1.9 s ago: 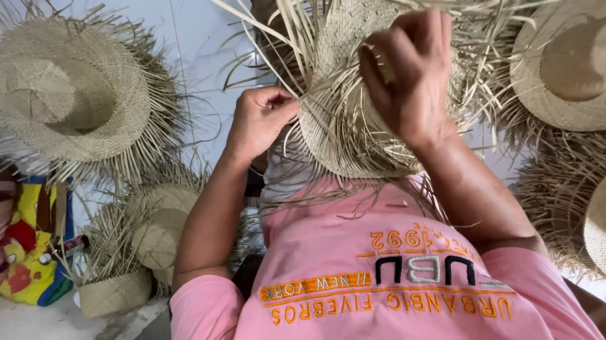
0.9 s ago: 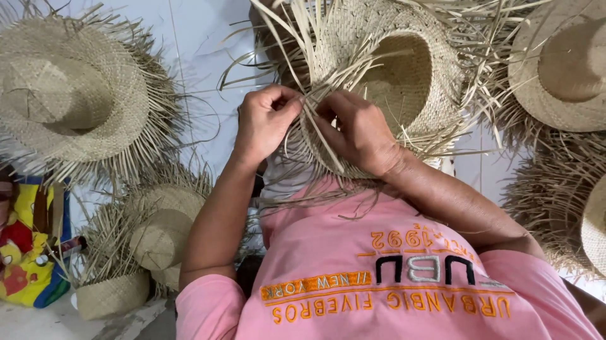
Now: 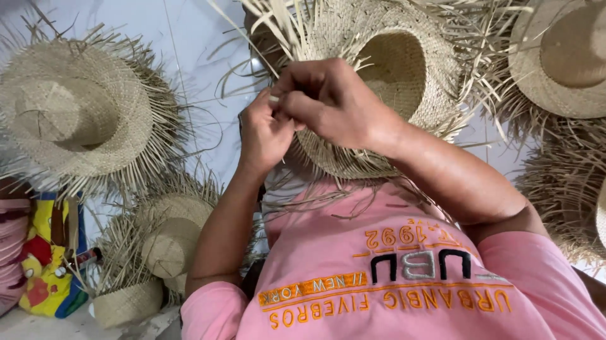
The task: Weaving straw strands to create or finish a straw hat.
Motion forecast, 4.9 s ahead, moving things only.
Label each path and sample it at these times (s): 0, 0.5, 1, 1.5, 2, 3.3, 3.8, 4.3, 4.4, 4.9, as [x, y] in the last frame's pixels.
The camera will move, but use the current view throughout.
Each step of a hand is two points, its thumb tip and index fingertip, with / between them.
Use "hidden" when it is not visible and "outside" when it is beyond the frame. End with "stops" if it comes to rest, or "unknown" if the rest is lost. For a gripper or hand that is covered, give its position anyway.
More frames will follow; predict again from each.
unfinished woven straw hat: [383, 79] [381, 80] [381, 79] [381, 80] [383, 78] [349, 80] [355, 73] [352, 73] [354, 73] [365, 72]
left hand: [301, 114]/[298, 112] [296, 110]/[295, 101] [296, 102]/[298, 107] [301, 100]/[300, 107] [303, 108]/[298, 102] [289, 111]/[287, 112] [290, 114]/[292, 114] [290, 112]/[292, 120] [295, 111]/[293, 118] [305, 97]/[299, 104]
right hand: [285, 101]/[279, 109] [296, 103]/[293, 93] [312, 119]/[321, 127] [314, 113]/[324, 111] [304, 74]/[300, 82] [302, 108]/[293, 106] [306, 115]/[305, 126] [305, 121]/[307, 129] [304, 120]/[305, 132] [342, 133]/[339, 145]

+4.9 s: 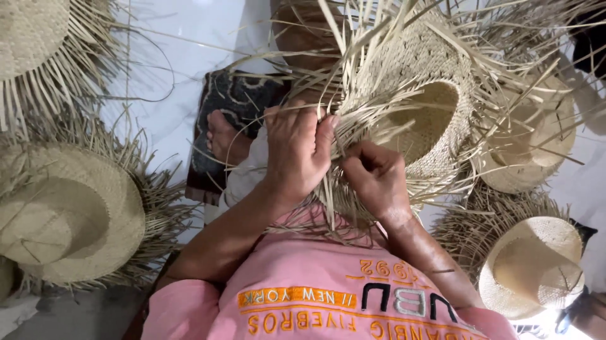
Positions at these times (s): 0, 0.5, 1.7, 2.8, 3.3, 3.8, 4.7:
unfinished woven straw hat: [405, 115] [399, 111] [412, 111] [417, 115] stops
left hand: [337, 116]/[325, 119] [338, 119]/[329, 103] [335, 151]/[324, 137] [326, 116]/[316, 124] [313, 121]/[320, 131] [311, 119]/[314, 128] [324, 126]/[319, 130]
right hand: [350, 161]/[344, 172] [430, 225]/[424, 224] [310, 189]/[307, 184] [334, 173]/[326, 161] [317, 166]/[320, 150] [319, 144]/[324, 138] [348, 121]/[348, 123]

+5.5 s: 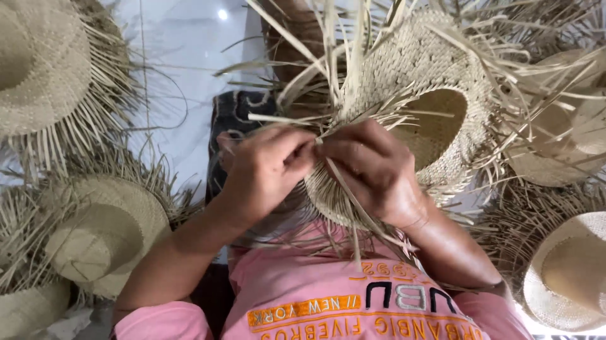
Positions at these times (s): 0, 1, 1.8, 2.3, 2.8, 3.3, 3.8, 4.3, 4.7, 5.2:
unfinished woven straw hat: [409, 121] [417, 124] [412, 122] [418, 122] [421, 122] [415, 120] [413, 122] [413, 119] [413, 123] [396, 111]
left hand: [308, 154]/[313, 140] [322, 147]/[323, 135] [322, 134]/[317, 138] [328, 138]/[324, 141] [318, 143]/[318, 137] [325, 136]/[324, 133] [324, 132]/[311, 147] [325, 134]/[310, 153] [334, 138]/[325, 150] [317, 123]/[311, 132]
right hand: [326, 160]/[323, 146] [347, 144]/[326, 144] [344, 173]/[348, 178] [338, 156]/[338, 157] [406, 136]/[396, 129] [338, 151]/[337, 142] [344, 169]/[335, 164] [329, 167]/[327, 168] [336, 159]/[327, 162] [403, 208]/[402, 206]

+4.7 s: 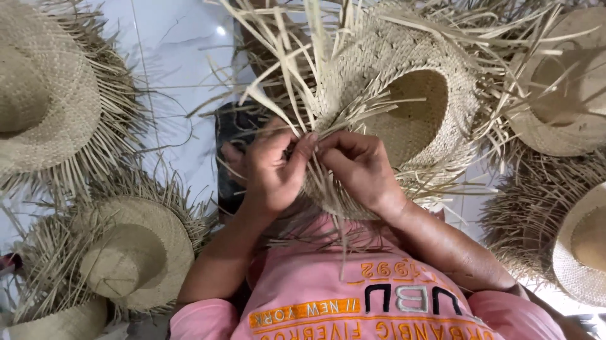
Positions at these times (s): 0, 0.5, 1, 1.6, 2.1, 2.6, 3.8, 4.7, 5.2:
unfinished woven straw hat: [396, 108] [384, 96] [375, 70] [381, 80] [377, 77] [377, 74] [390, 88] [393, 84] [385, 73]
left hand: [315, 135]/[309, 148] [293, 124]/[291, 133] [297, 63]/[292, 101] [306, 72]/[306, 92] [314, 74]/[309, 84] [321, 76]/[309, 92] [338, 71]/[323, 93] [343, 78]/[329, 94] [325, 77]/[316, 95]
right hand: [324, 156]/[316, 160] [413, 194]/[412, 192] [423, 129]/[450, 101] [417, 148]/[434, 128] [381, 178]/[395, 159] [393, 158]/[403, 144] [424, 168]/[433, 157] [442, 158]/[451, 151] [451, 162]/[459, 156]

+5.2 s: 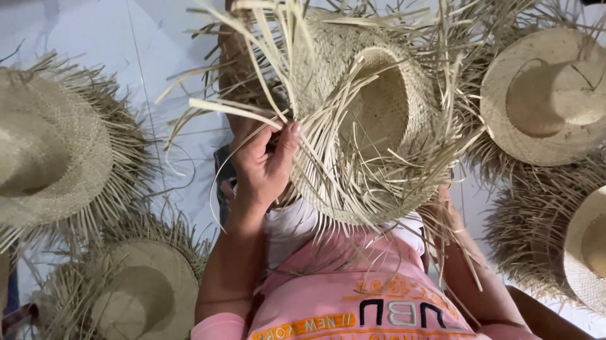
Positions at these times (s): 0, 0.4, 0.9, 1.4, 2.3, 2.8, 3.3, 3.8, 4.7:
unfinished woven straw hat: [367, 113] [373, 114] [374, 131] [362, 151] [357, 144] [359, 147] [361, 144] [361, 148] [363, 148]
left hand: [299, 128]/[294, 142] [303, 121]/[296, 133] [280, 173]/[276, 179] [284, 205]/[280, 198] [290, 191]/[281, 185] [289, 192]/[275, 193] [291, 197]/[290, 181] [289, 193]/[267, 175] [300, 188]/[292, 181]
right hand: [450, 188]/[457, 182] [462, 187]/[468, 182] [543, 196]/[538, 190] [340, 198]/[347, 192] [311, 189]/[309, 171] [350, 205]/[346, 202] [307, 197]/[299, 175] [316, 198]/[303, 179] [345, 194]/[338, 192]

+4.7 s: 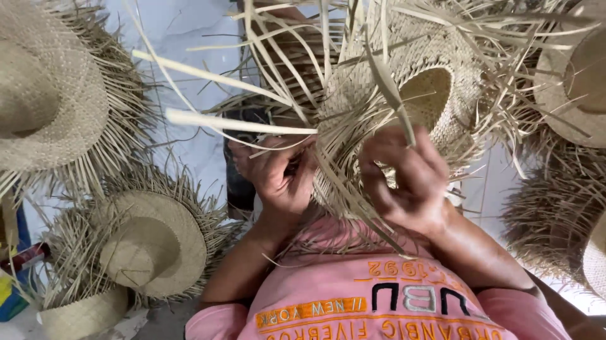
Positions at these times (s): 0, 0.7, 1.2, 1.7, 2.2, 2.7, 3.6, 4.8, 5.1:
left hand: [320, 149]/[312, 141] [316, 147]/[310, 141] [312, 149]/[321, 139] [314, 150]/[321, 139] [318, 154]/[334, 133] [326, 153]/[330, 139] [315, 152]/[299, 128] [310, 145]/[292, 149] [310, 143]/[301, 139]
right hand: [372, 159]/[365, 156] [339, 142]/[326, 119] [335, 142]/[325, 120] [340, 136]/[337, 126] [341, 137]/[339, 125] [333, 141]/[324, 127] [352, 139]/[337, 123] [325, 160]/[326, 152] [321, 146]/[314, 136]

